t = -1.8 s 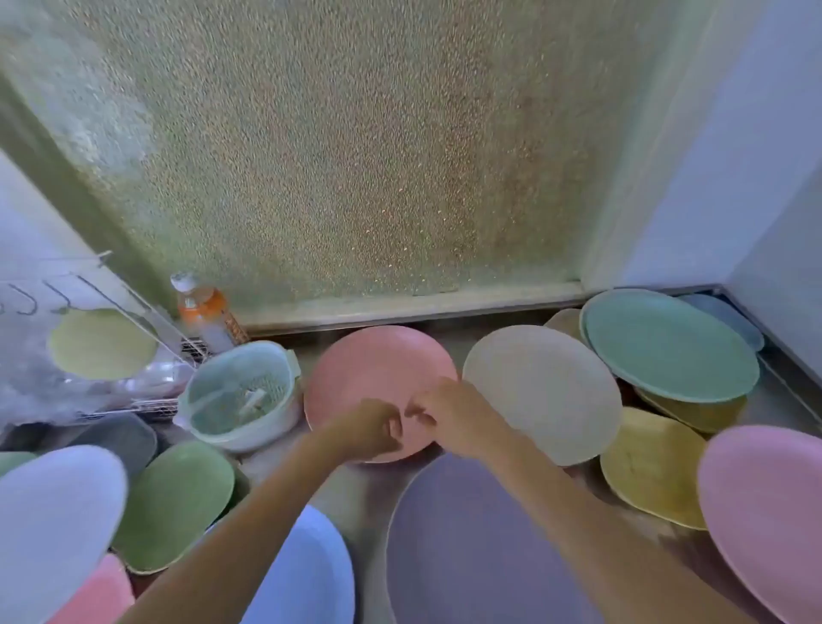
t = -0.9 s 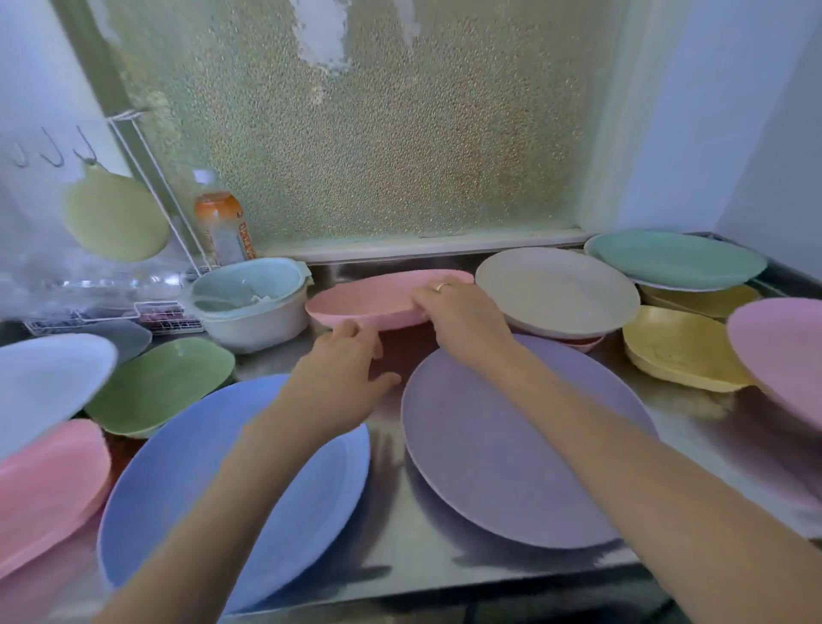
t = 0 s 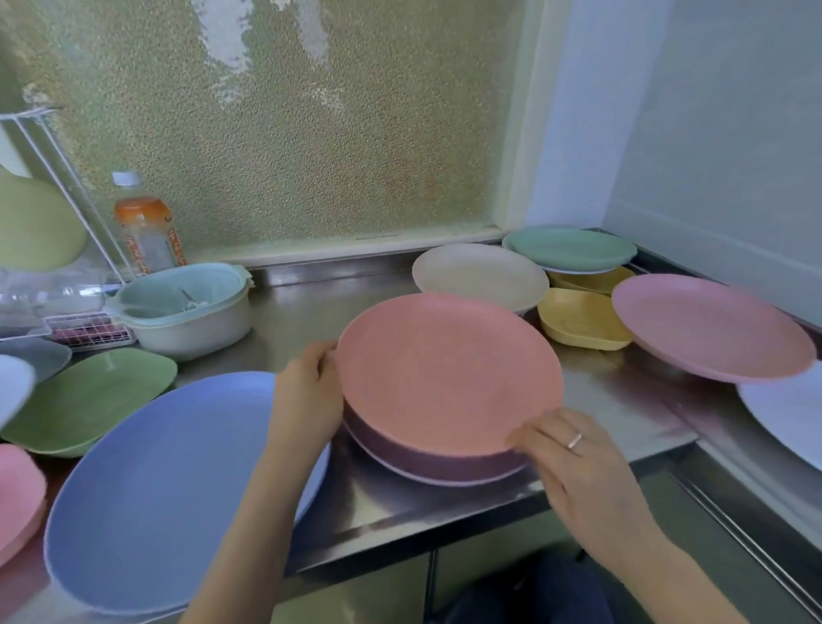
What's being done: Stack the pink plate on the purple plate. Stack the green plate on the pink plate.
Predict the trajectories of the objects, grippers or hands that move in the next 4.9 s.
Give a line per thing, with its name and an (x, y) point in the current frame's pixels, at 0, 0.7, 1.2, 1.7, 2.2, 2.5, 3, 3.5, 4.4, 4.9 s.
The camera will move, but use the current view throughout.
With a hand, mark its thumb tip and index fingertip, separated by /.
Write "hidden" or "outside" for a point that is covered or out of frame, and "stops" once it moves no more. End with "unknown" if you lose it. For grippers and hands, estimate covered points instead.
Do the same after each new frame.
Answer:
large salmon-pink plate: (448, 373) (452, 395) (446, 394) (447, 398) (478, 399) (451, 441) (455, 461) (480, 467) stops
medium pink plate: (710, 325) (710, 325) (710, 325) (710, 325) (575, 299) (506, 358) (496, 385) (491, 387) (484, 457) (484, 457)
green plate: (570, 247) (570, 247) (570, 247) (570, 247) (570, 247) (570, 247) (570, 247) (570, 247) (566, 242) (527, 239)
left hand: (330, 351)/(352, 350) (332, 394)/(352, 376) (329, 389)/(351, 369) (333, 389)/(359, 363) (365, 379)/(373, 380) (384, 360)/(390, 369) (387, 348)/(388, 370) (389, 359)/(395, 372) (517, 305)/(508, 316) (452, 273)/(455, 238)
right hand: (541, 449)/(511, 440) (529, 372)/(542, 339) (535, 384)/(523, 349) (660, 357)/(645, 347) (576, 356)/(547, 329) (527, 443)/(495, 419) (505, 437)/(478, 408) (560, 382)/(592, 340) (573, 266)/(557, 269) (550, 289)/(536, 285)

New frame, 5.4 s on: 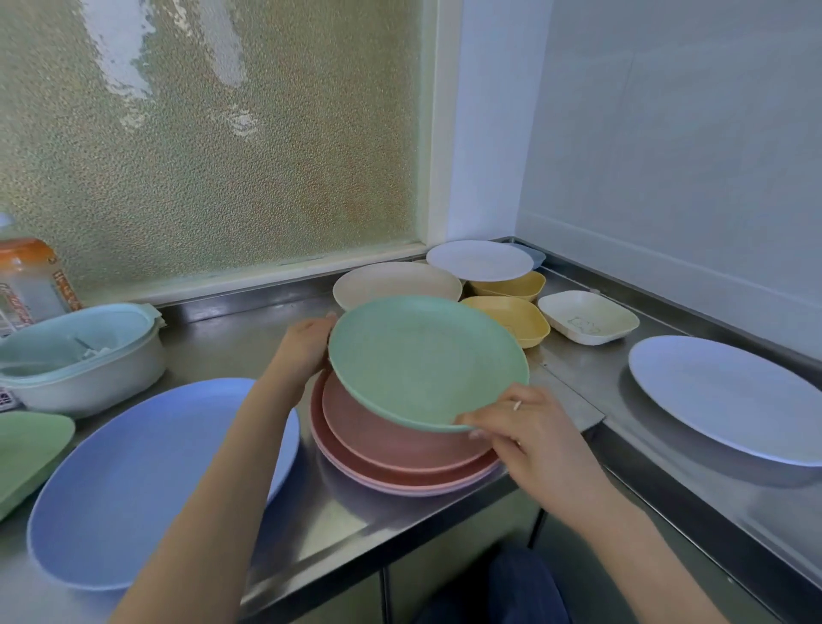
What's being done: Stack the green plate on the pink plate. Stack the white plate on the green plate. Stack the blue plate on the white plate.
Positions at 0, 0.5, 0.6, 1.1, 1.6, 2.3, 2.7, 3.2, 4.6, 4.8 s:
green plate: (428, 362) (416, 397) (416, 397) (421, 399) (398, 481) stops
cream plate: (397, 282) (397, 282) (397, 282) (397, 282) (397, 282) (398, 276) (431, 355) (417, 392) (404, 467) (404, 467)
blue plate: (152, 479) (152, 479) (152, 479) (152, 479) (152, 479) (152, 479) (152, 479) (152, 479) (294, 378) (388, 362)
left hand: (340, 321)/(350, 331) (340, 361)/(358, 341) (340, 361)/(359, 342) (333, 362)/(352, 338) (357, 320)/(367, 309) (353, 292)/(352, 265) (332, 308)/(340, 307) (335, 361)/(344, 347) (168, 439)/(155, 387) (287, 400)/(288, 358)
right hand: (481, 427)/(456, 419) (462, 454)/(440, 442) (462, 450)/(441, 443) (461, 450)/(442, 444) (442, 341)/(427, 334) (437, 298)/(434, 296) (502, 404)/(482, 404) (481, 441)/(458, 442) (337, 451)/(314, 442) (439, 432)/(408, 420)

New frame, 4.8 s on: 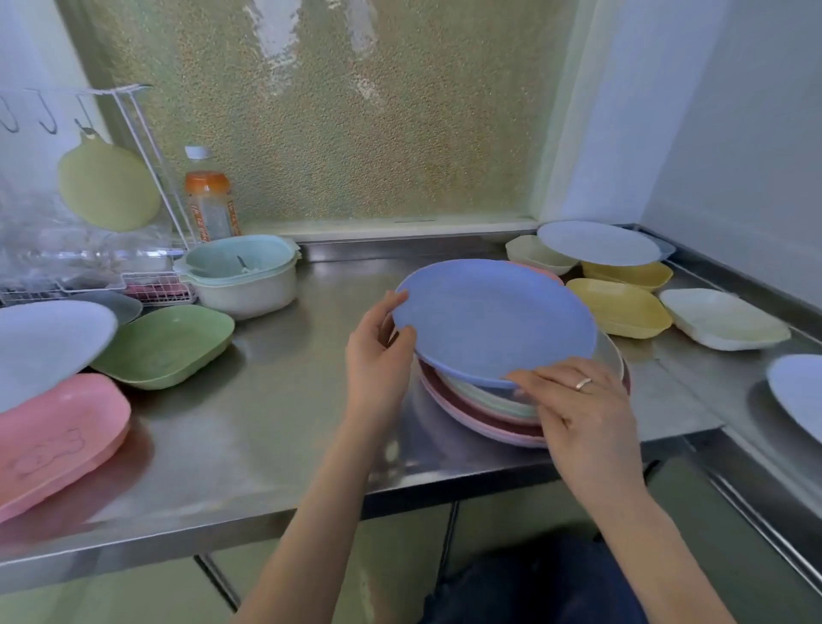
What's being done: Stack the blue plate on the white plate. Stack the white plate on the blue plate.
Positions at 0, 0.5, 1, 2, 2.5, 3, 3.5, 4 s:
large salmon-pink plate: (488, 421) (488, 421) (488, 421) (533, 426) (445, 401) (428, 384) stops
purple plate: (488, 435) (488, 435) (488, 435) (532, 439) (445, 413) (427, 395) stops
medium pink plate: (495, 416) (495, 416) (495, 416) (531, 419) (445, 393) (433, 372) stops
green plate: (495, 409) (495, 409) (495, 409) (531, 414) (445, 390) (428, 371) stops
cream plate: (501, 400) (501, 400) (501, 400) (530, 409) (445, 384) (429, 366) stops
blue plate: (495, 320) (527, 338) (528, 342) (529, 346) (445, 326) (428, 362) stops
white plate: (800, 392) (800, 392) (800, 392) (800, 392) (800, 392) (800, 392) outside (698, 306)
left hand: (404, 333)/(410, 296) (441, 342)/(441, 306) (442, 345)/(434, 300) (446, 340)/(460, 316) (370, 338)/(386, 319) (421, 268)/(414, 230) (770, 412)/(786, 428) (625, 280)/(619, 268)
right hand: (547, 387)/(514, 372) (567, 398)/(540, 391) (575, 380)/(552, 372) (613, 367)/(600, 328) (522, 340)/(517, 304) (573, 306)/(594, 282) outside/(819, 415) (704, 374)/(665, 331)

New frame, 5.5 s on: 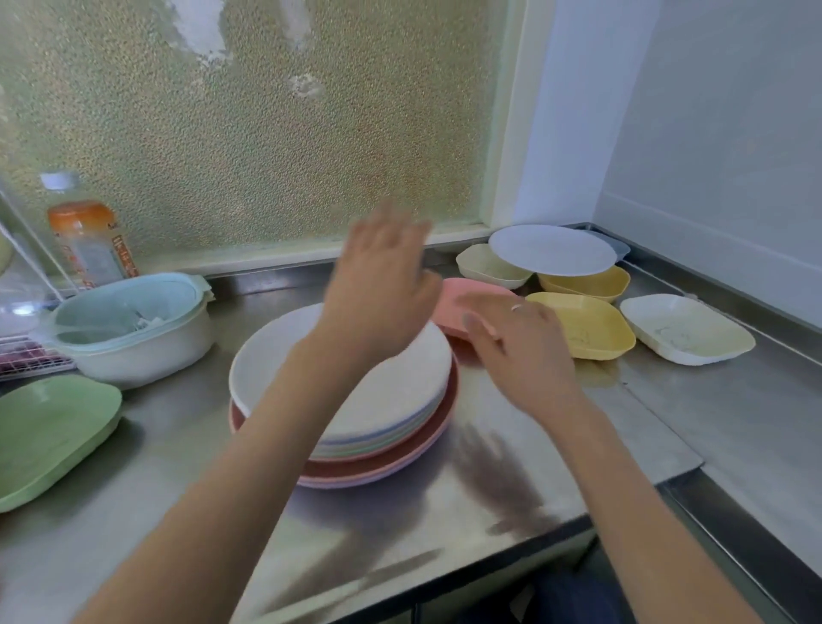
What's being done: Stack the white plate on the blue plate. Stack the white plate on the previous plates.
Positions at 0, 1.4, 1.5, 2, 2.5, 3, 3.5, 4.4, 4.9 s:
white plate: (552, 248) (502, 257) (470, 261) (322, 385) (309, 385) (305, 428) stops
white plate: outside outside outside outside outside outside outside (256, 326) (342, 344)
left hand: (424, 270)/(420, 219) (466, 272)/(475, 270) (428, 285)/(435, 282) (322, 429)/(329, 419) (274, 372)/(279, 349) (196, 375)/(175, 354) outside (250, 396)/(252, 374) (335, 414)/(337, 393)
right hand: (469, 312)/(457, 301) (544, 295)/(520, 277) (510, 302)/(489, 286) (424, 402)/(385, 381) (440, 386)/(396, 344) (400, 365)/(410, 317) outside (344, 295)/(366, 268) (434, 336)/(434, 311)

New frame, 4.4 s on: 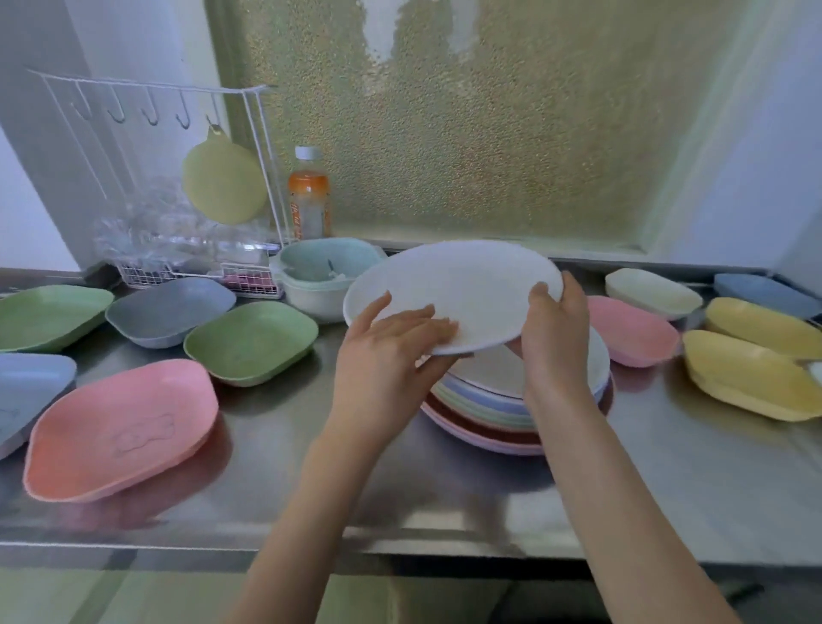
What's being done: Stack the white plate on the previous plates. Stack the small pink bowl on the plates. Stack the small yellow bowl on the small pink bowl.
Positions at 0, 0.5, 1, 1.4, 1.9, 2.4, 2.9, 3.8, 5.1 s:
white plate: (453, 293) (538, 331) (529, 327) (530, 315) (521, 320) (501, 365) (586, 369) stops
small pink bowl: (629, 331) (629, 331) (629, 331) (622, 322) (579, 257) (507, 323) (482, 354) stops
small yellow bowl: (753, 374) (753, 374) (753, 374) (753, 374) (753, 374) (753, 374) (753, 374) (530, 291) (492, 327)
left hand: (452, 348)/(450, 332) (513, 384)/(507, 369) (433, 314)/(461, 301) (432, 315)/(450, 293) (431, 316)/(451, 290) (428, 301)/(450, 287) (430, 303)/(454, 289) (431, 304)/(450, 289) (288, 376)/(289, 353)
right hand: (537, 283)/(553, 264) (603, 342)/(601, 319) (611, 339)/(599, 323) (610, 355)/(593, 358) (604, 304)/(591, 294) (545, 358)/(517, 347) (697, 329)/(697, 314) (524, 334)/(490, 307) (369, 365)/(358, 357)

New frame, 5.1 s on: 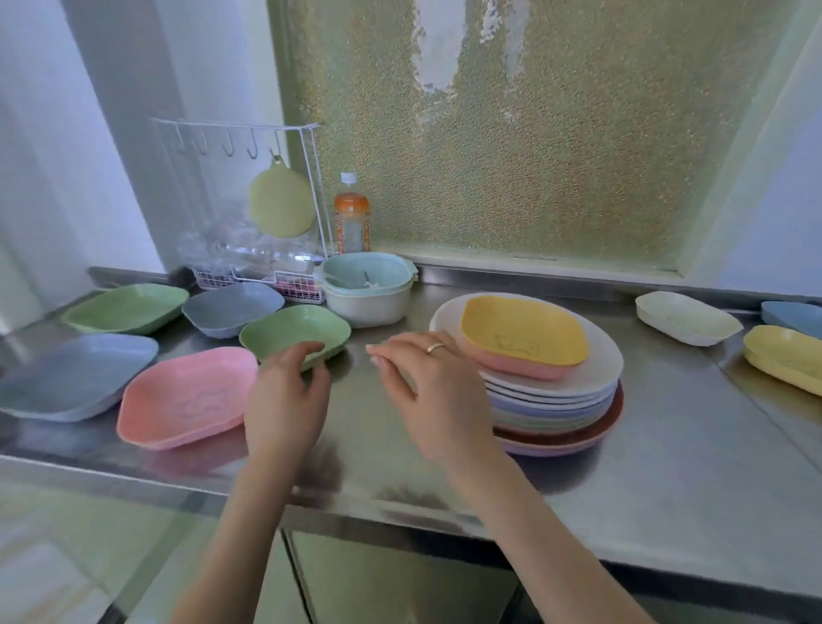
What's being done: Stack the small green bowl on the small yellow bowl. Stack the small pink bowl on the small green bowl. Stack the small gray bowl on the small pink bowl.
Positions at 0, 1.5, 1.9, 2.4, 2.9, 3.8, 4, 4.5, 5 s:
small green bowl: (295, 332) (519, 307) (511, 313) (465, 326) stops
small pink bowl: (187, 395) (355, 360) (358, 356) (345, 327) (498, 278) (500, 311) (497, 307) (501, 321) (501, 321)
small gray bowl: (77, 376) (77, 376) (77, 376) (77, 376) (77, 376) (77, 376) (77, 376) (184, 375) (321, 363)
left hand: (318, 365)/(320, 346) (395, 395)/(402, 398) (389, 395)/(396, 390) (368, 379)/(377, 371) (345, 380)/(342, 350) (206, 401)/(202, 383) (144, 418)/(126, 395) (206, 412)/(210, 419) (307, 420)/(318, 397)
right hand: (381, 355)/(373, 348) (499, 326)/(490, 321) (489, 333)/(485, 330) (386, 380)/(380, 373) (485, 321)/(482, 303) (482, 322)/(479, 343) (489, 314)/(487, 348) (411, 346)/(397, 325) (331, 406)/(304, 388)

